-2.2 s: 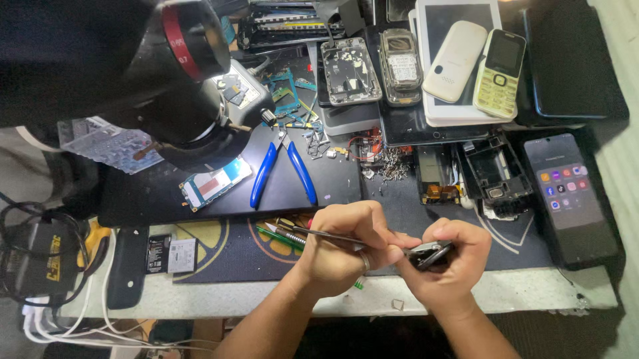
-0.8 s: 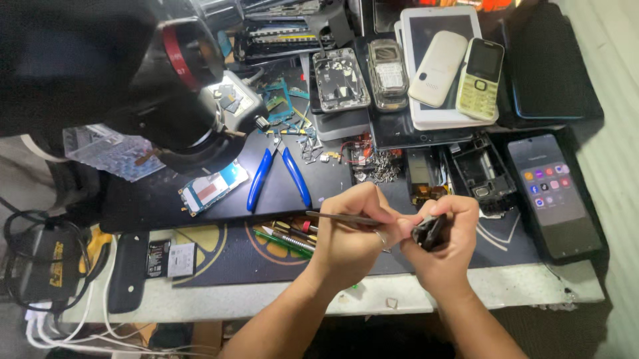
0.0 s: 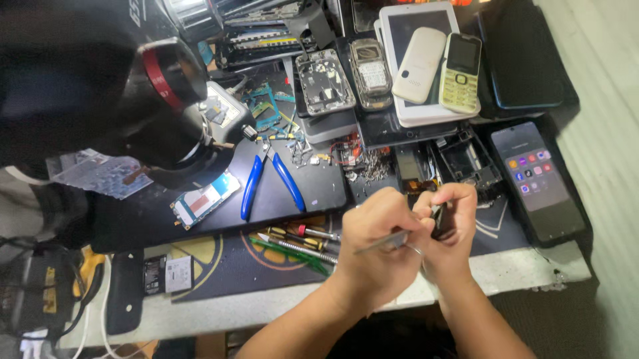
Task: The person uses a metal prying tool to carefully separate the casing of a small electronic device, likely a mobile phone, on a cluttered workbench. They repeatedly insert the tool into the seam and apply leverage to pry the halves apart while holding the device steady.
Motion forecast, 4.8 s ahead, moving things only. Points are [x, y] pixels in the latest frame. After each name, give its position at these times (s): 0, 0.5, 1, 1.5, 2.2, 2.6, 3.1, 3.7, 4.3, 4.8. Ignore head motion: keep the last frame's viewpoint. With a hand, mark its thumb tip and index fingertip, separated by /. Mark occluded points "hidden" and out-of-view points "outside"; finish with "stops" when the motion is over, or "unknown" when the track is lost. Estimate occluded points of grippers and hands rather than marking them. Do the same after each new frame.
small grey and black keypad phone: [439, 219] [426, 215] [410, 236] [395, 238] [422, 220] [431, 221] [432, 222] [441, 221] [449, 221] [441, 225]
flat metal prying tool: [387, 240] [362, 225] [335, 302] [328, 314] [360, 309] [376, 304] [404, 309] [422, 295] [406, 299] [408, 312]
left hand: [428, 225]/[410, 231] [413, 207]/[397, 213] [388, 268]/[366, 272] [380, 273]/[360, 277] [406, 274]/[385, 278] [424, 262]/[403, 266] [429, 262]/[422, 269] [441, 261]/[427, 280] [443, 256]/[422, 277] [446, 262]/[429, 280]
right hand: [409, 227]/[439, 201] [391, 231]/[427, 192] [379, 232]/[407, 214] [372, 239]/[390, 221] [470, 199]/[422, 198] [466, 205]/[429, 201] [462, 209]/[430, 203] [482, 208]/[442, 206] [483, 213]/[452, 208] [452, 213]/[448, 214]

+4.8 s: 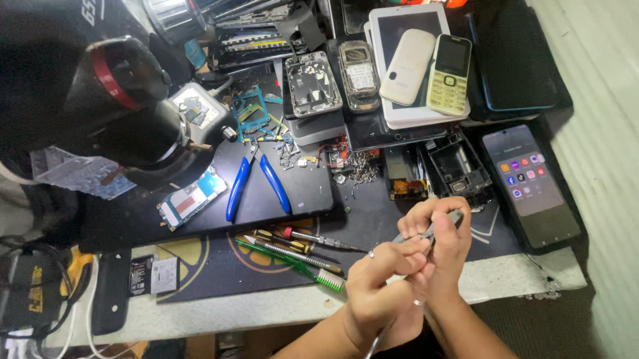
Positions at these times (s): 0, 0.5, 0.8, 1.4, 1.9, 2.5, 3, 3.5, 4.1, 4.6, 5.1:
flat metal prying tool: [389, 317] [387, 319] [376, 294] [361, 250] [365, 292] [371, 291] [369, 288] [390, 307] [371, 285] [398, 299] [371, 276]
left hand: [430, 268]/[412, 286] [424, 272]/[409, 289] [428, 260]/[409, 269] [415, 245]/[389, 247] [417, 258]/[395, 264] [422, 261]/[402, 264] [423, 261]/[400, 265] [420, 263]/[402, 276] [416, 256]/[396, 265] [414, 262]/[403, 280] [413, 252]/[396, 260]
right hand: [440, 218]/[437, 218] [471, 214]/[436, 217] [465, 210]/[437, 218] [463, 205]/[433, 214] [474, 208]/[435, 209] [478, 206]/[436, 211] [480, 205]/[435, 212] [471, 213]/[436, 214] [472, 210]/[440, 213] [457, 217]/[436, 216] [476, 215]/[444, 216]

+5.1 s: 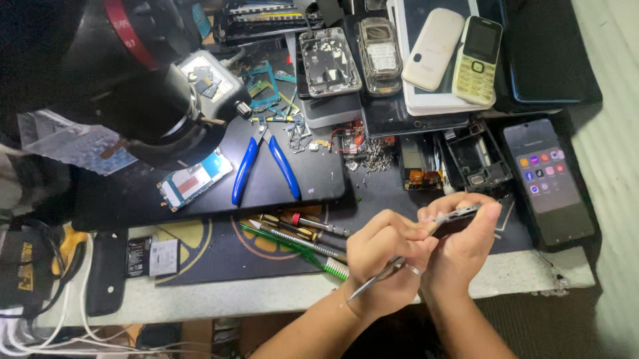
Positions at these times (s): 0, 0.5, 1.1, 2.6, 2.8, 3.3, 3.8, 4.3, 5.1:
small grey and black keypad phone: [451, 220] [451, 226] [455, 225] [456, 222] [451, 225] [450, 218] [451, 228] [410, 247] [392, 238]
flat metal prying tool: [387, 270] [384, 275] [408, 315] [389, 280] [383, 274] [398, 297] [353, 279] [358, 283] [319, 278]
left hand: [433, 247]/[415, 255] [435, 252]/[416, 258] [445, 258]/[431, 270] [430, 255]/[424, 256] [428, 249]/[417, 249] [434, 249]/[429, 250] [384, 251]/[392, 242] [387, 255]/[392, 235] [359, 258]/[363, 246]
right hand: [497, 211]/[461, 211] [493, 212]/[459, 212] [494, 209]/[462, 213] [508, 208]/[469, 208] [505, 210]/[468, 211] [499, 207]/[466, 206] [515, 205]/[469, 199] [407, 268]/[423, 231] [391, 244]/[394, 222]

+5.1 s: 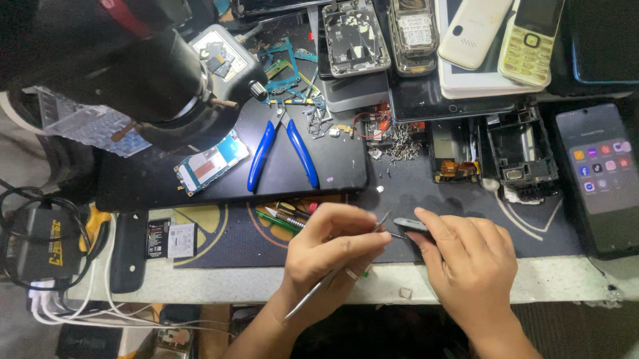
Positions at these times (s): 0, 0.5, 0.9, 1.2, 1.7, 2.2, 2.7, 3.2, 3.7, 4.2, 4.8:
small grey and black keypad phone: [419, 228] [417, 228] [414, 230] [406, 240] [416, 223] [419, 215] [416, 225] [411, 227] [407, 222] stops
flat metal prying tool: [336, 267] [351, 277] [347, 274] [360, 258] [302, 256] [286, 238] [267, 255] [269, 254] [270, 252] [271, 251] [259, 221]
grey craft knife with brass end: [288, 219] [288, 219] [288, 219] [288, 219] [288, 219] [288, 219] [288, 219] [288, 219] [288, 219] [288, 219] [331, 240]
left hand: [380, 248]/[386, 237] [387, 261]/[379, 257] [388, 255]/[375, 253] [392, 241]/[385, 242] [358, 242]/[344, 232] [288, 247]/[273, 233] [295, 240]/[280, 234] [274, 190]/[261, 191] [270, 204]/[263, 199] [292, 223]/[286, 215] [310, 245]/[316, 241]
right hand: [417, 234]/[422, 211] [417, 235]/[422, 210] [421, 238]/[420, 215] [422, 248]/[410, 225] [409, 226]/[421, 205] [407, 225]/[425, 198] [406, 227]/[424, 213] [410, 232]/[417, 218] [410, 226]/[414, 214] stops

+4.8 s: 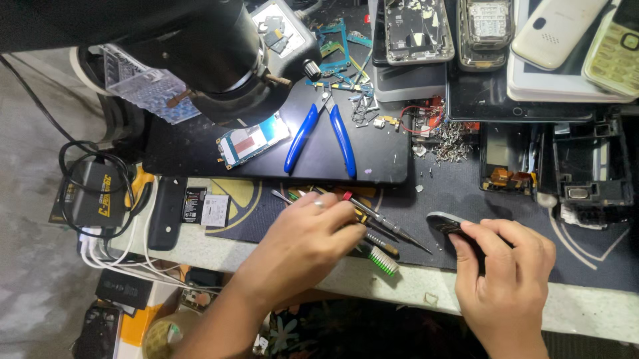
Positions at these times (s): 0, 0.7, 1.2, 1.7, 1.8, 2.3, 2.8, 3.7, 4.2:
grey craft knife with brass end: [373, 238] [431, 242] [398, 218] [406, 206] [404, 205] [396, 197] [390, 188] [389, 183] [390, 199]
left hand: [347, 239]/[354, 235] [404, 234]/[397, 218] [410, 220]/[414, 207] [429, 221]/[429, 208] [429, 219]/[429, 206] [423, 215]/[422, 203] [422, 213]/[410, 192] [419, 213]/[410, 189] [423, 217]/[417, 201]

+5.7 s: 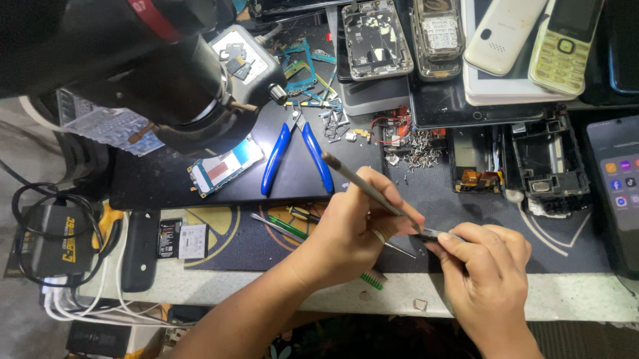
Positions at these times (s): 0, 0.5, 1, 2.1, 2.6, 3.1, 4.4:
grey craft knife with brass end: [369, 189] [385, 272] [366, 202] [363, 231] [359, 257] [354, 241] [369, 205]
left hand: [396, 221]/[390, 199] [396, 265]/[410, 252] [405, 232]/[394, 211] [399, 239]/[386, 229] [403, 249]/[387, 240] [402, 246]/[386, 235] [409, 230]/[396, 213]

